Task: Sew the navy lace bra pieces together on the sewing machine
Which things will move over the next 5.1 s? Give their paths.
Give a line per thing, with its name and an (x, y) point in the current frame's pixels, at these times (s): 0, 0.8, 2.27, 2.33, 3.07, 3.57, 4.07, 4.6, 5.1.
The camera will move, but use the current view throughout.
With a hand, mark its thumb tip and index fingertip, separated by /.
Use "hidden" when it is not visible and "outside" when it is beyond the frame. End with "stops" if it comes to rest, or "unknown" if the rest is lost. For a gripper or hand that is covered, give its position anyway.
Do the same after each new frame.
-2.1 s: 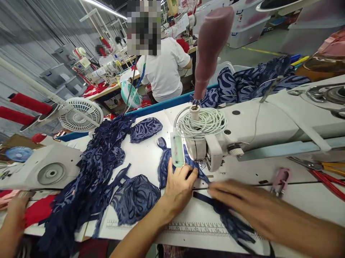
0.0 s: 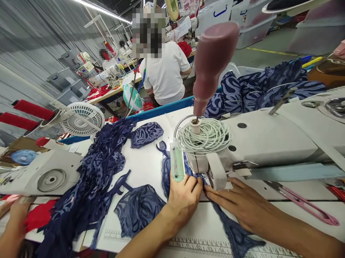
navy lace bra: (175, 179) (183, 178) (180, 178) (181, 178) (172, 185) stops
left hand: (196, 185)/(202, 180) (195, 192)/(203, 187) (198, 188)/(203, 184) (197, 188)/(203, 184) (195, 185)/(203, 176) (190, 186)/(199, 187) (193, 189)/(203, 182) (190, 188)/(200, 188) (199, 187)/(204, 183)
right hand: (233, 206)/(207, 194) (231, 213)/(207, 204) (233, 213)/(208, 204) (234, 214)/(208, 204) (218, 210)/(203, 194) (218, 212)/(203, 197) (219, 211)/(202, 192) (214, 215)/(201, 194) (215, 207)/(201, 192)

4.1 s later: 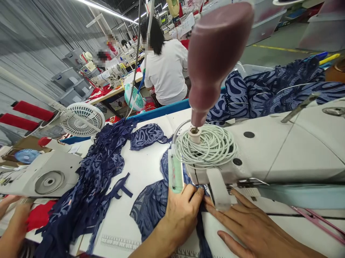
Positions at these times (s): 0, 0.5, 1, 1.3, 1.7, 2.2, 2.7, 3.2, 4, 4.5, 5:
navy lace bra: (170, 190) (169, 192) (170, 191) (169, 190) (168, 180) (169, 190) (172, 193) (168, 188) (167, 184) (167, 185) (165, 182)
left hand: (193, 197)/(203, 189) (190, 195)/(200, 195) (199, 194)/(204, 191) (190, 201)/(194, 186) (199, 198)/(190, 175) (200, 202)/(201, 201) (186, 196)/(189, 192) (196, 191)/(193, 187) (195, 192)/(202, 190) (194, 193)/(205, 190) (192, 186)/(198, 183)
right hand: (221, 225)/(202, 202) (214, 229)/(201, 203) (215, 219)/(201, 202) (213, 218)/(199, 196) (216, 220)/(202, 201) (219, 204)/(206, 193) (215, 189)/(199, 188) (209, 185)/(201, 186) (215, 208)/(200, 196) (223, 209)/(203, 197) (214, 201)/(199, 189)

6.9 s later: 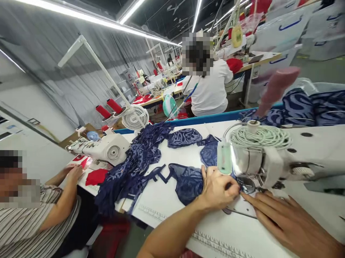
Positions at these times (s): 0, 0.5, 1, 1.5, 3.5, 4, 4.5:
left hand: (238, 188)/(240, 190) (241, 189)/(243, 194) (240, 189)/(242, 195) (241, 191)/(244, 196) (233, 192)/(246, 191) (232, 191)/(244, 192) (230, 188)/(242, 189)

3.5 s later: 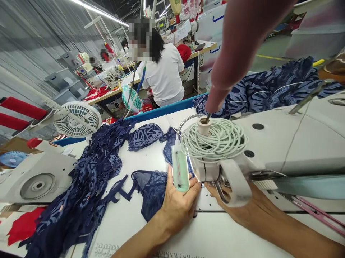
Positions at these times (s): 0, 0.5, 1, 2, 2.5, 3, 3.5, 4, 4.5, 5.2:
navy lace bra: (163, 183) (162, 182) (161, 183) (166, 215) (173, 223) (175, 228) (176, 223) (178, 223) (166, 241) (173, 244)
left hand: (192, 191)/(203, 185) (192, 187)/(201, 184) (189, 185)/(200, 182) (173, 220)/(173, 222) (182, 233)/(183, 229) (182, 236)/(185, 231) (184, 232)/(188, 234) (186, 229)/(185, 236) (160, 236)/(162, 232) (169, 237)/(167, 225)

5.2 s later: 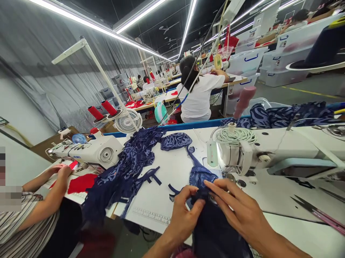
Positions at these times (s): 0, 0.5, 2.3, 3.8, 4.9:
navy lace bra: (206, 199) (206, 197) (207, 194) (206, 208) (209, 207)
left hand: (201, 200)/(200, 194) (200, 199)/(205, 189) (210, 201)/(213, 207) (212, 201)/(216, 199) (203, 196)/(202, 198)
right hand: (217, 196)/(205, 182) (219, 208)/(210, 200) (218, 199)/(216, 202) (217, 201)/(215, 206) (225, 206)/(220, 204)

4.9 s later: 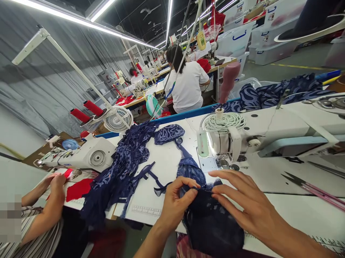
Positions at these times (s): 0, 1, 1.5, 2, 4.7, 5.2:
navy lace bra: (202, 197) (176, 171) (183, 170) (187, 162) (188, 158) (187, 158)
left hand: (195, 188)/(195, 189) (198, 189)/(207, 192) (209, 189)/(218, 189) (213, 177)/(220, 178) (210, 175)/(220, 170) (208, 175)/(218, 171)
right hand: (217, 194)/(213, 193) (202, 176)/(196, 177) unknown

